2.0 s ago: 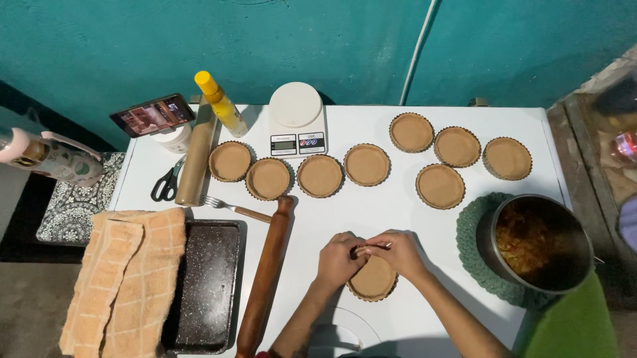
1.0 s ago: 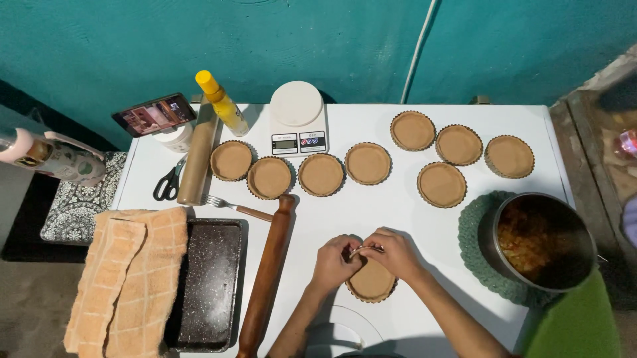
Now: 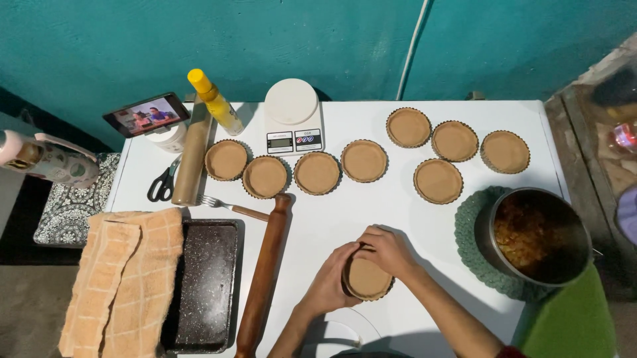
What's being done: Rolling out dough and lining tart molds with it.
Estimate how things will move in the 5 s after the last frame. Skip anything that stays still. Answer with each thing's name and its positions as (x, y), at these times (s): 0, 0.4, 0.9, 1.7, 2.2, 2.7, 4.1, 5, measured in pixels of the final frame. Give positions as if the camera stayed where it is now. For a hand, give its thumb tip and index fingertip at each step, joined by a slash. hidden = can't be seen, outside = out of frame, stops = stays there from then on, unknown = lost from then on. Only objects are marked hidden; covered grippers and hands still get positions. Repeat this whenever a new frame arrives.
right hand: (357, 253)/(360, 245) (361, 253)/(361, 243) (364, 250)/(365, 242) (365, 268)/(364, 240) (379, 247)/(378, 240) (374, 245)/(376, 244) (368, 248)/(372, 245) (386, 245)/(382, 240)

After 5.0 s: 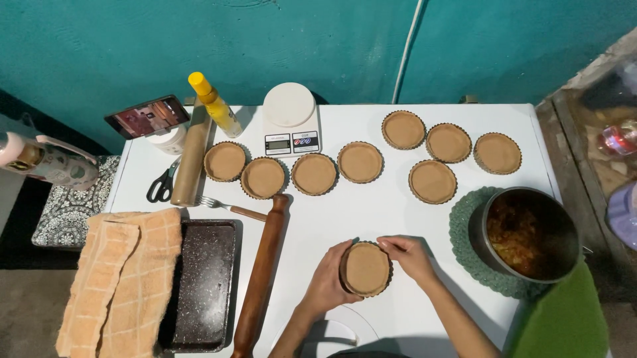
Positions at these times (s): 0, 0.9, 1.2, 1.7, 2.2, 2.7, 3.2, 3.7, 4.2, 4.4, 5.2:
left hand: (363, 300)/(350, 241) (363, 301)/(351, 243) (363, 301)/(351, 242) (362, 301)/(351, 241) (362, 300)/(350, 241) (361, 301)/(347, 240) (361, 299)/(346, 239) (361, 301)/(348, 239) (360, 303)/(349, 240) (360, 306)/(350, 240) (354, 298)/(323, 248)
right hand: (383, 245)/(379, 241) (376, 252)/(385, 250) (378, 255)/(392, 255) (383, 260)/(392, 266) (381, 258)/(392, 264) (372, 249)/(380, 248) (363, 247)/(370, 242) (360, 250)/(361, 240) (359, 250)/(363, 244) (358, 252)/(364, 246) (375, 254)/(382, 250)

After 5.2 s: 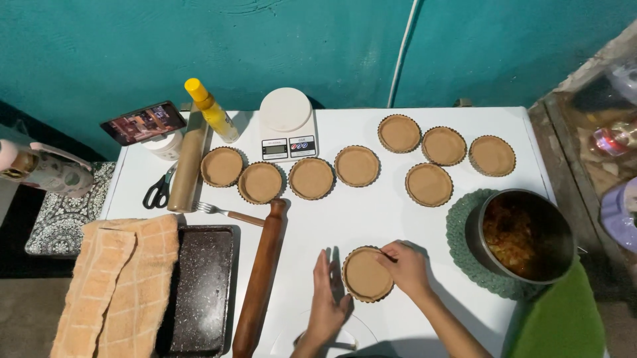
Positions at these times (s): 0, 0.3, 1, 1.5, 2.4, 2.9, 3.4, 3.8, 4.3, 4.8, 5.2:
fluted tart mold lined with dough: (368, 274) (371, 278) (361, 275) (354, 285) (355, 272) (354, 273) (354, 274) (356, 269) (355, 258) (353, 254) (352, 253)
left hand: (354, 300)/(323, 251) (383, 321)/(338, 261) (342, 295)/(328, 267) (336, 269)/(324, 251) (342, 258)/(334, 250) (361, 302)/(323, 244) (360, 308)/(324, 247) (367, 308)/(325, 248) (360, 294)/(321, 237) (360, 286)/(323, 237) (362, 284)/(323, 237)
right hand: (375, 256)/(382, 252) (372, 256)/(378, 247) (374, 260)/(385, 258) (370, 286)/(379, 284) (377, 272)/(380, 266) (361, 253)/(363, 246) (342, 256)/(343, 248) (358, 258)/(369, 243) (369, 250)/(376, 236) (372, 254)/(383, 250) (372, 258)/(379, 249)

